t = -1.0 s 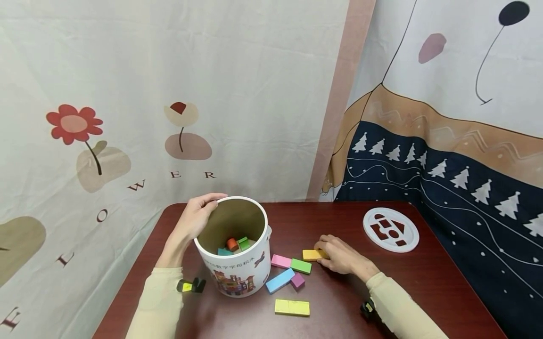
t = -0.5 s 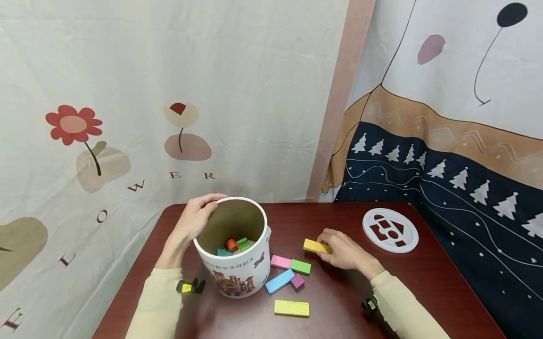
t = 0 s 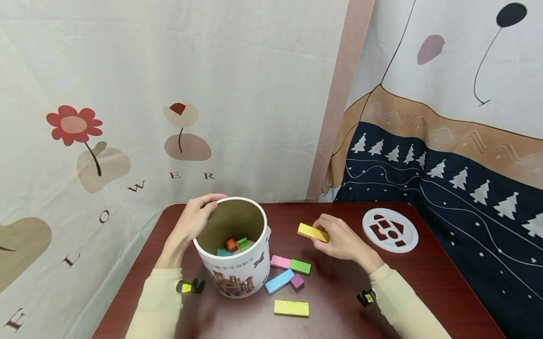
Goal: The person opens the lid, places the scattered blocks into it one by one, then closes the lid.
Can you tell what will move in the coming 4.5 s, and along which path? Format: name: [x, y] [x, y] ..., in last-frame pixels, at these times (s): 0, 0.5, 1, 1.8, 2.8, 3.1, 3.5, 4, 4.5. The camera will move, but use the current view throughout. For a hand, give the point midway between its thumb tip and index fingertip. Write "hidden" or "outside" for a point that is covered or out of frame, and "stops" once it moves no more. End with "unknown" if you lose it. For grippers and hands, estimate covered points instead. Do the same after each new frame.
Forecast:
long golden-yellow block: [313, 233] [299, 220] [279, 211] [242, 210] [224, 252] hidden hidden hidden hidden
right hand: [306, 237] [292, 225] [272, 215] [235, 213] [222, 216] [217, 216] [213, 217] unknown

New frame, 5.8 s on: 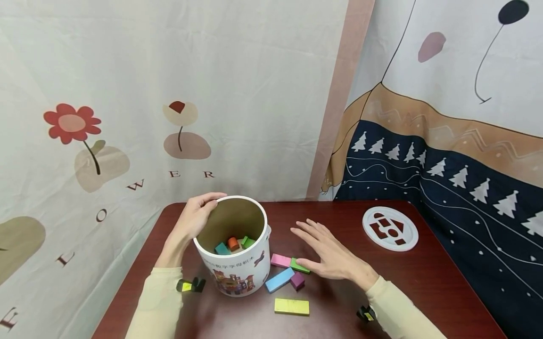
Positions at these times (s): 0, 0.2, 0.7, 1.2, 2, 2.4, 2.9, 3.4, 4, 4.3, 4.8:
green rectangular block: [300, 266] [300, 266] [300, 266] [300, 266] [301, 264] [301, 265] [305, 258] [306, 244] [302, 228] [299, 220] [290, 211]
right hand: [286, 247] [290, 254] [292, 261] [289, 264] [290, 267] [290, 267] [292, 260] [293, 246] [289, 229] [286, 222] [275, 212]

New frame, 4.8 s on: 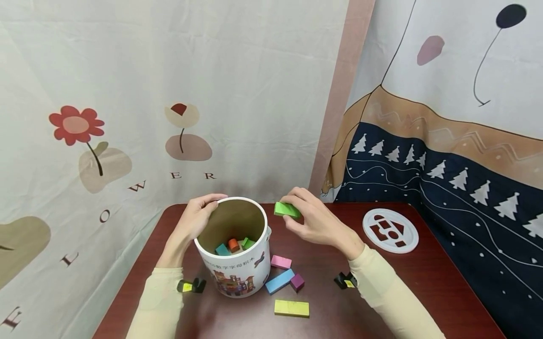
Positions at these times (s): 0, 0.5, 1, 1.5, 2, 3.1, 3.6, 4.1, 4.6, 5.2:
green rectangular block: [288, 210] [262, 209] [240, 212] [233, 216] hidden hidden hidden hidden hidden hidden
right hand: [275, 213] [250, 211] [227, 215] [220, 217] [218, 218] [211, 220] [224, 223] [247, 228] [271, 244] [281, 276]

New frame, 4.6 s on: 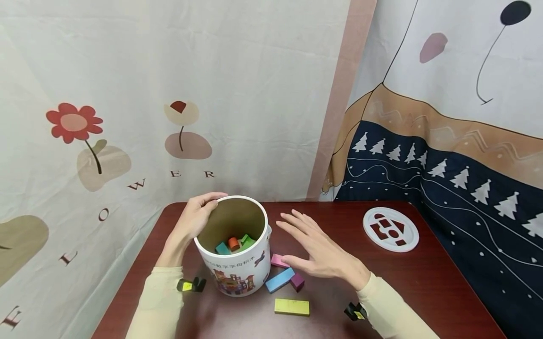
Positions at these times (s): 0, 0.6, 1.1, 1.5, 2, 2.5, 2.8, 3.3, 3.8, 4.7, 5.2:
purple cube block: [298, 281] [298, 281] [298, 281] [298, 281] [300, 284] [300, 283] [302, 273] [301, 247] [292, 228] [251, 210] [238, 213]
right hand: [272, 243] [282, 275] [283, 287] [284, 288] [286, 288] [287, 287] [290, 277] [287, 250] [279, 232] [237, 213] [223, 216]

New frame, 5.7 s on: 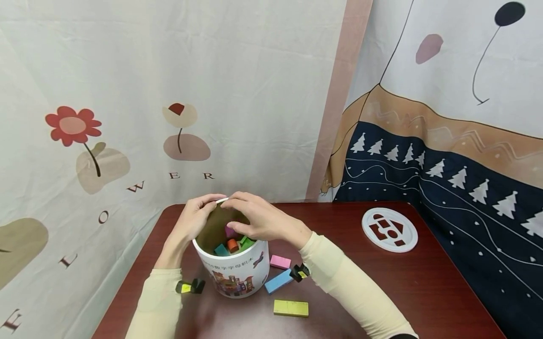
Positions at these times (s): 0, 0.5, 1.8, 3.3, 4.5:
purple cube block: [232, 232] [236, 242] stops
right hand: [217, 217] [212, 220] [255, 225] [266, 258] [268, 262]

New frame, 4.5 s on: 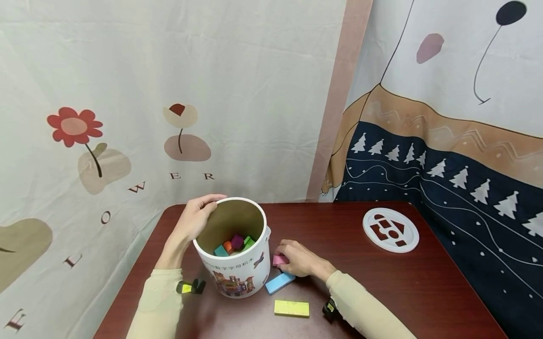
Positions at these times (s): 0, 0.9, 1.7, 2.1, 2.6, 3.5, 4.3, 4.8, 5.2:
pink rectangular block: [282, 261] [296, 236] [292, 214] [269, 211] [244, 216] [229, 220] [236, 250] stops
right hand: [269, 262] [283, 238] [276, 217] [255, 213] [230, 219] [214, 222] [207, 220] [210, 220] [229, 225]

